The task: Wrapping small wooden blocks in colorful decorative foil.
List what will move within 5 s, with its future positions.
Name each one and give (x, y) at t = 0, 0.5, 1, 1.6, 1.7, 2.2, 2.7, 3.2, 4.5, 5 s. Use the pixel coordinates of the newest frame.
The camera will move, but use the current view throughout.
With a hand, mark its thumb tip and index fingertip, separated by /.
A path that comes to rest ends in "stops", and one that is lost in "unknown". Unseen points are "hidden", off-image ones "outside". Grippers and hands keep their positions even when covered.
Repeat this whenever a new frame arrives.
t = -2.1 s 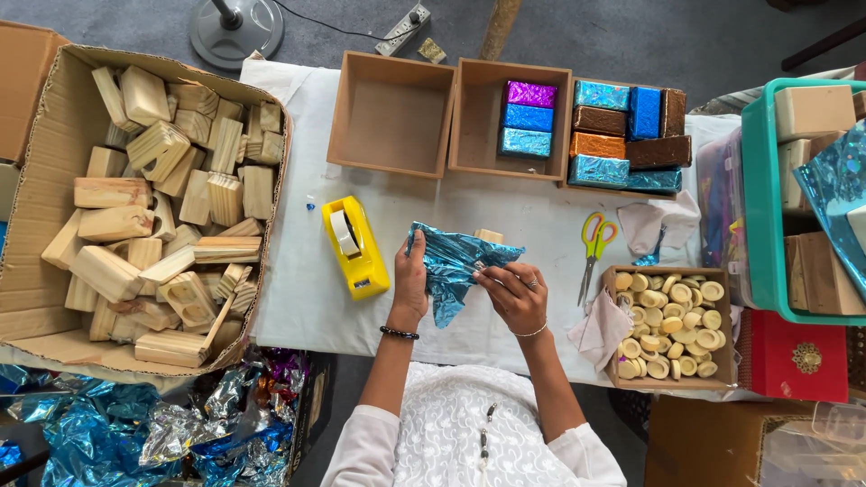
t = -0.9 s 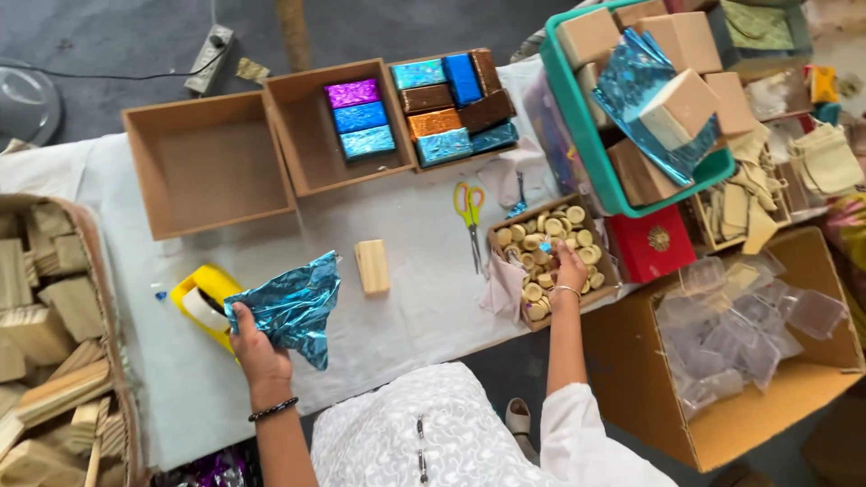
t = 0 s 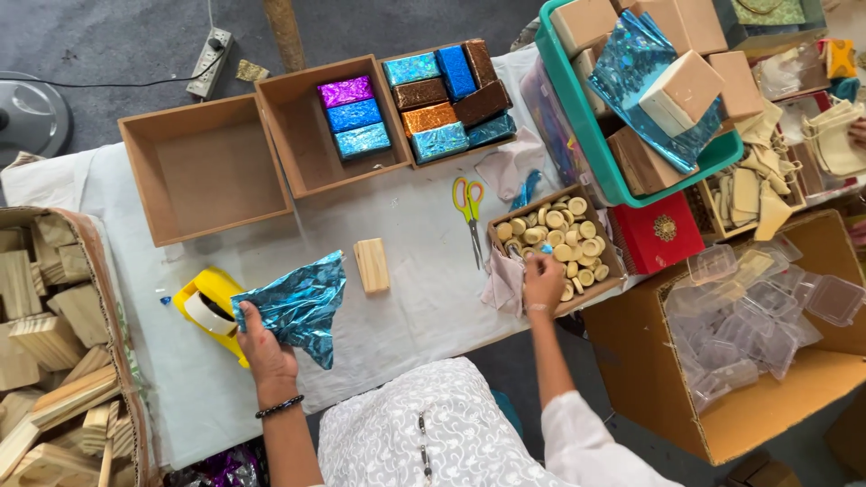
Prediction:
blue and silver foil sheet: (299, 306) (363, 314) (377, 356) (365, 304) (377, 303) (392, 324) (387, 325) (391, 324) (391, 318) (378, 329)
left hand: (242, 303)/(255, 293) (321, 297)/(330, 291) (361, 332)/(354, 316) (320, 310)/(327, 293) (311, 305)/(344, 292) (376, 319)/(372, 294) (350, 317)/(353, 299) (352, 312)/(348, 311) (358, 327)/(355, 325) (340, 326)/(327, 308)
right hand: (527, 256)/(532, 263) (405, 303)/(407, 287) (372, 330)/(366, 304) (384, 348)/(371, 351) (383, 351)/(373, 352) (390, 317)/(404, 283) (387, 318)/(384, 316) (379, 324)/(380, 323) (379, 334)/(389, 332) (367, 334)/(371, 330)

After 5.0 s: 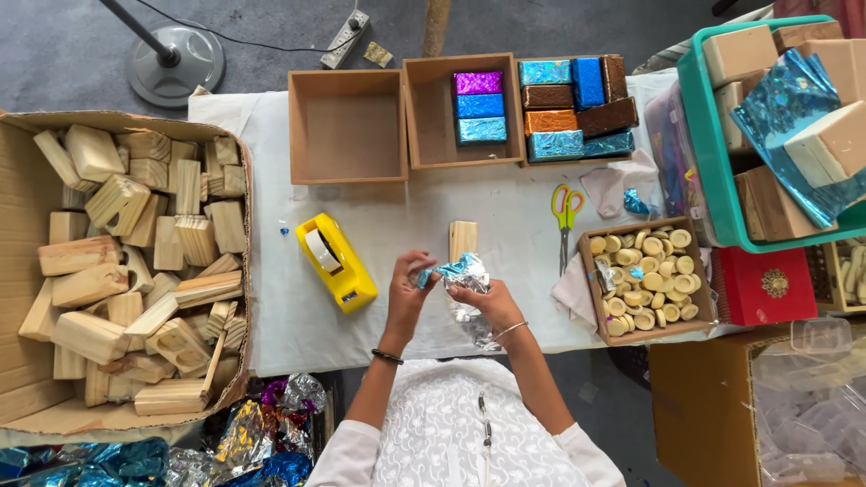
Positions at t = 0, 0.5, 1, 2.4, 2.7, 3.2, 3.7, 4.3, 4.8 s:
blue and silver foil sheet: (465, 288) (463, 280) (470, 280) (452, 280) (470, 256) (478, 268) (472, 295) (466, 285) (471, 290)
yellow-handled scissors: (564, 226) (564, 226) (564, 226) (556, 219) (562, 198) (524, 267) (530, 278) (544, 252) (523, 230)
left hand: (435, 274)/(426, 256) (448, 278)/(450, 273) (461, 282)/(459, 274) (430, 272)/(433, 276) (454, 262)/(454, 257) (462, 273)/(459, 266) (458, 281)/(460, 266) (453, 267)/(456, 263) (470, 278)/(468, 268)
right hand: (453, 291)/(454, 290) (466, 283)/(471, 272) (477, 273)/(486, 259) (551, 206)/(553, 210) (579, 220)/(577, 207) (559, 295)/(551, 262) (567, 303)/(555, 272) (565, 283)/(562, 254) (540, 253)/(541, 254)

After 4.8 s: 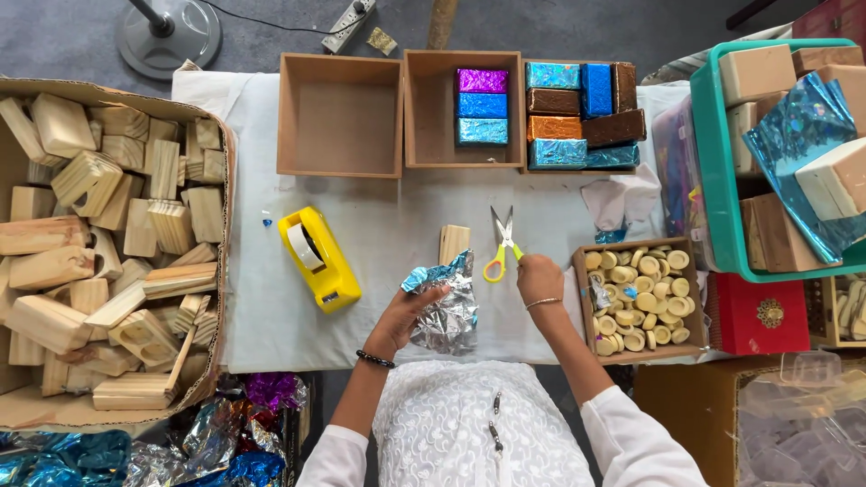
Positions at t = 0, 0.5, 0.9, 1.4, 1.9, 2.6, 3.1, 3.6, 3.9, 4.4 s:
blue and silver foil sheet: (445, 302) (448, 316) (452, 312) (458, 309) (457, 315) (450, 324) (451, 323) (455, 303) stops
left hand: (445, 290)/(445, 279) (453, 300)/(460, 289) (457, 313)/(459, 302) (451, 320)/(450, 307) (457, 324)/(460, 304) (459, 325)/(458, 323) (462, 328)/(455, 325) (445, 287)/(452, 298) (444, 291)/(449, 286) (446, 272)/(448, 275)
right hand: (521, 267)/(523, 267) (469, 300)/(459, 285) (476, 292)/(474, 286) (480, 282)/(478, 283) (471, 300)/(471, 290) (473, 296)/(474, 289) (469, 298)/(467, 291) (484, 274)/(480, 269) (480, 270)/(479, 271) (473, 290)/(477, 282)

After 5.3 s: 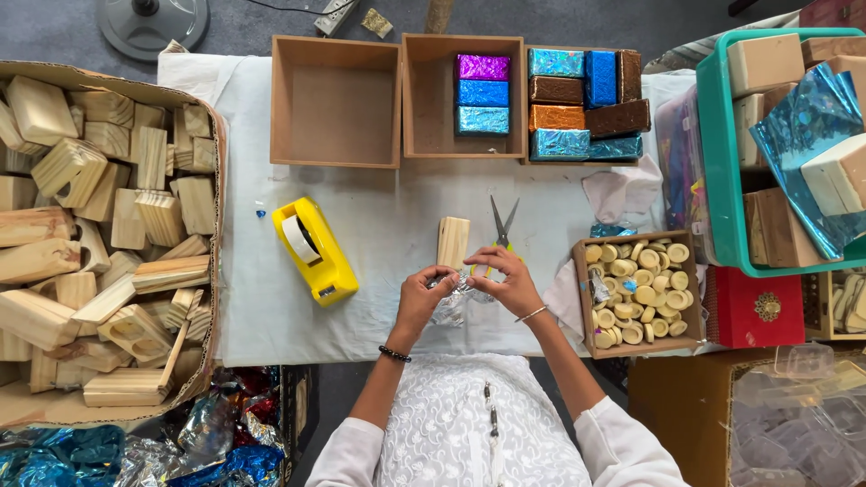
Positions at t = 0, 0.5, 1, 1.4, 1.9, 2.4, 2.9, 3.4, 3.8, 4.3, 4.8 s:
blue and silver foil sheet: (452, 299) (415, 305) (434, 276) (469, 291) (471, 292) (476, 294) (467, 292) (452, 278) (468, 276) (469, 291) (456, 288)
left hand: (455, 276)/(456, 275) (462, 289)/(460, 284) (461, 291)/(460, 286) (469, 285)/(468, 279) (463, 280)/(460, 274) (463, 276)/(459, 271) (450, 267)/(445, 263) (423, 265)/(421, 265) (463, 281)/(459, 268) (444, 259)/(439, 257) (407, 252)/(403, 253)
right hand: (470, 278)/(470, 265) (471, 268)/(469, 271) (545, 299)/(540, 302) (628, 358)/(623, 366) (660, 344)/(654, 347) (685, 354)/(663, 338) (531, 275)/(529, 253) (473, 267)/(468, 264) (474, 277)/(470, 274) (467, 289)/(475, 269) (473, 279)/(481, 271)

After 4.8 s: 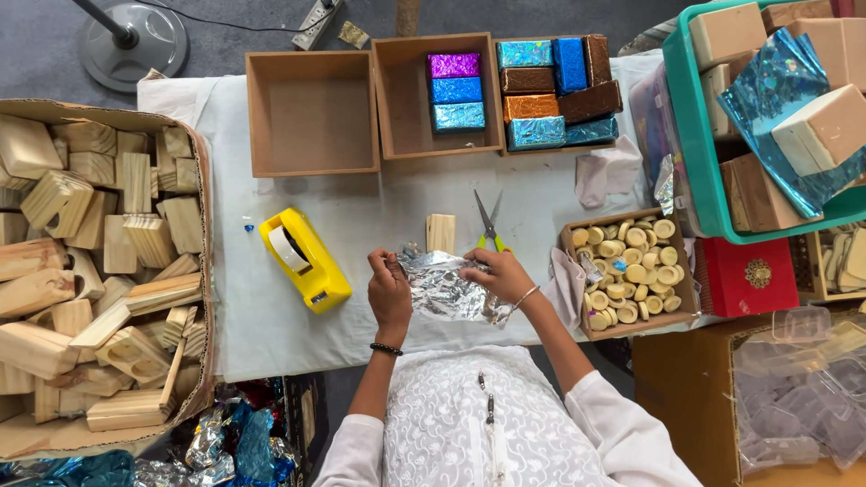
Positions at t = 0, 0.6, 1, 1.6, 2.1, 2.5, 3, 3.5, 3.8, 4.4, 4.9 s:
blue and silver foil sheet: (445, 285) (442, 285) (448, 304) (440, 296) (442, 294) (438, 302) (446, 250) (406, 250) (436, 254) stops
yellow-handled scissors: (490, 231) (490, 231) (490, 231) (490, 231) (490, 231) (490, 231) (490, 231) (491, 228) (506, 251) (457, 266) (433, 247)
small plain wooden block: (440, 235) (440, 235) (440, 235) (440, 235) (440, 235) (447, 228) (547, 205) stops
left hand: (392, 254)/(389, 256) (411, 294)/(409, 280) (402, 330)/(415, 330) (404, 317)/(403, 295) (408, 302)/(390, 285) (403, 279)/(397, 252) (437, 255)/(423, 239) (403, 266)/(400, 241) (451, 275)/(434, 242) (454, 277)/(442, 245) (448, 282)/(436, 250)
right hand: (462, 276)/(469, 267) (492, 263)/(489, 254) (512, 327)/(502, 325) (440, 322)/(428, 293) (436, 307)/(429, 279) (436, 251)/(431, 234) (507, 241)/(513, 223) (478, 260)/(507, 237) (510, 278)/(525, 257) (469, 288)/(473, 266) (443, 264)/(444, 248)

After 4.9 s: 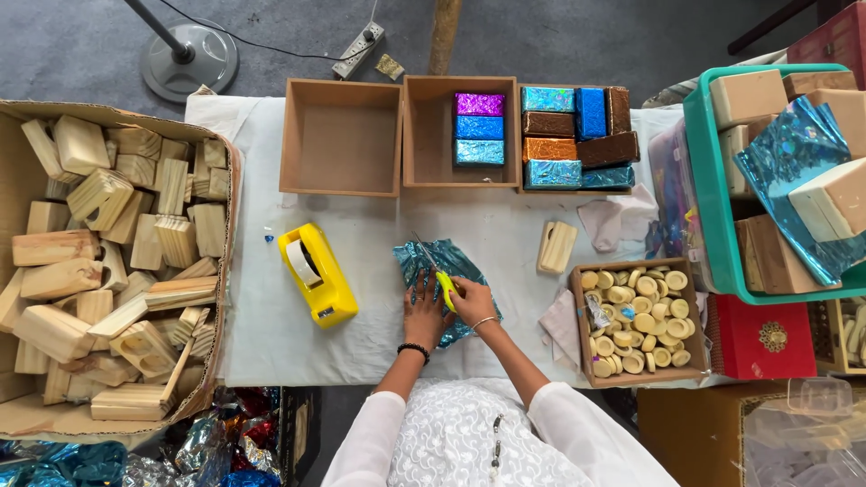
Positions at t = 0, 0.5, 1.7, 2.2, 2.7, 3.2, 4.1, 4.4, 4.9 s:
blue and silver foil sheet: (445, 285) (451, 281) (447, 283) (447, 290) (452, 281) (454, 290) (450, 277) (465, 276) (455, 256)
yellow-handled scissors: (440, 275) (444, 271) (437, 278) (440, 276) (443, 280) (443, 286) (512, 279) (509, 277) (454, 284)
left hand: (452, 310)/(443, 277) (456, 309)/(446, 275) (447, 306)/(445, 281) (416, 275)/(402, 252) (415, 282)/(408, 240) (407, 287)/(413, 256) (410, 289)/(424, 273) (427, 305)/(446, 284) (423, 306)/(422, 276)
right hand: (448, 292)/(451, 276) (449, 291)/(443, 290) (448, 301)/(450, 278) (452, 298)/(452, 277) (458, 301)/(453, 278) (459, 304)/(451, 283) (508, 301)/(513, 284) (507, 299)/(513, 277) (476, 308)/(473, 282)

